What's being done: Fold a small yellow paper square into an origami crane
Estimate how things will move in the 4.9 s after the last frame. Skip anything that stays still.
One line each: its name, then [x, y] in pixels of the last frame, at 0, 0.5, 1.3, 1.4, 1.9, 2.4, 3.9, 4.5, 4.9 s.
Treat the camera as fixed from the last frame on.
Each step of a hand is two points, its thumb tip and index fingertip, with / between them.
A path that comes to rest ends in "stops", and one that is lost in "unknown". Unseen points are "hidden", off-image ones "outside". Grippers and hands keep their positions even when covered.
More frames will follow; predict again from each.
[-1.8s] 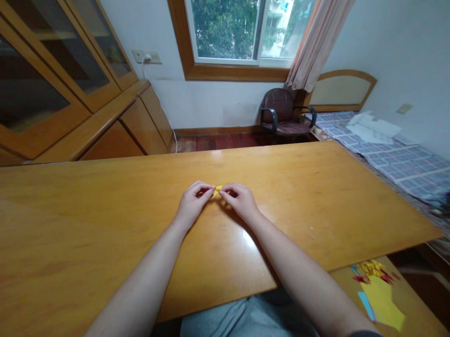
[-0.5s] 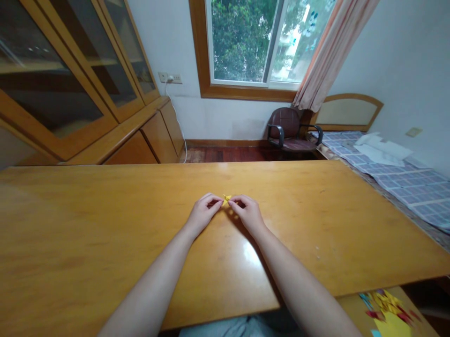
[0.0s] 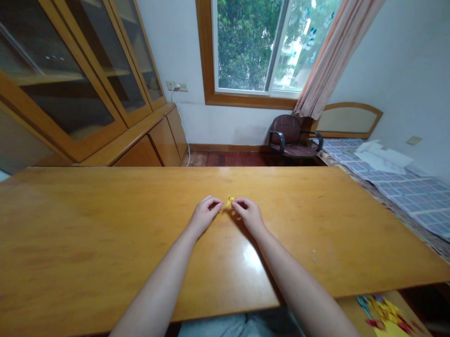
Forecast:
small yellow origami crane: [230, 201] [231, 208] [235, 214] stops
right hand: [233, 204]/[232, 205] [234, 209]/[234, 211] [240, 214]/[239, 216] stops

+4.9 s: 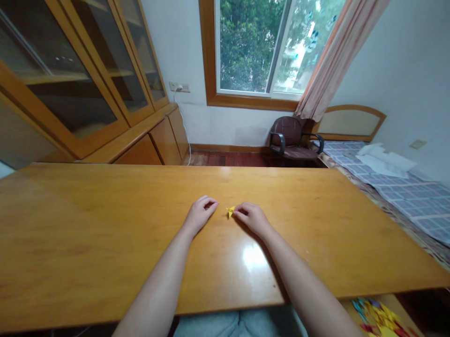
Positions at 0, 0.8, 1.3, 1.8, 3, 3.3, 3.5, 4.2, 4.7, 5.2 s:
small yellow origami crane: [231, 212] [230, 211] [230, 212] [230, 211] [232, 208] [232, 201] [231, 197] [229, 201] stops
left hand: [217, 204]/[217, 207] [217, 204]/[217, 207] [218, 205]/[218, 208] [219, 207]/[220, 210] [219, 206]/[220, 209] [220, 205]/[221, 208] [221, 201]/[222, 201] [225, 201]/[225, 201] stops
right hand: [235, 213]/[234, 214] [235, 213]/[234, 214] [235, 213]/[234, 214] [235, 213]/[234, 214] [235, 209]/[235, 210] [236, 203]/[235, 204] [235, 198]/[234, 200] [231, 202]/[231, 204] stops

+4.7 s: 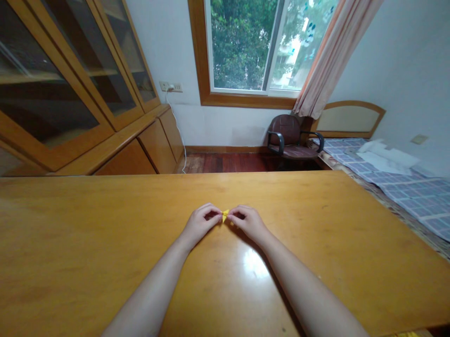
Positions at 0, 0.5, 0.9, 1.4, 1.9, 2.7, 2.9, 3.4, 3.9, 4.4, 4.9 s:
small yellow origami crane: [225, 215] [225, 215] [225, 213] [225, 214] [223, 212] [224, 213] [225, 214] [225, 211] [229, 206] [227, 210] [227, 211]
right hand: [229, 217]/[228, 218] [229, 217]/[228, 219] [230, 216]/[229, 218] [229, 217]/[228, 219] [230, 215]/[229, 214] [230, 216]/[227, 216] [230, 215]/[228, 216] [232, 214]/[230, 215] [234, 208]/[233, 210] [232, 211]/[231, 211] [231, 212]/[230, 212]

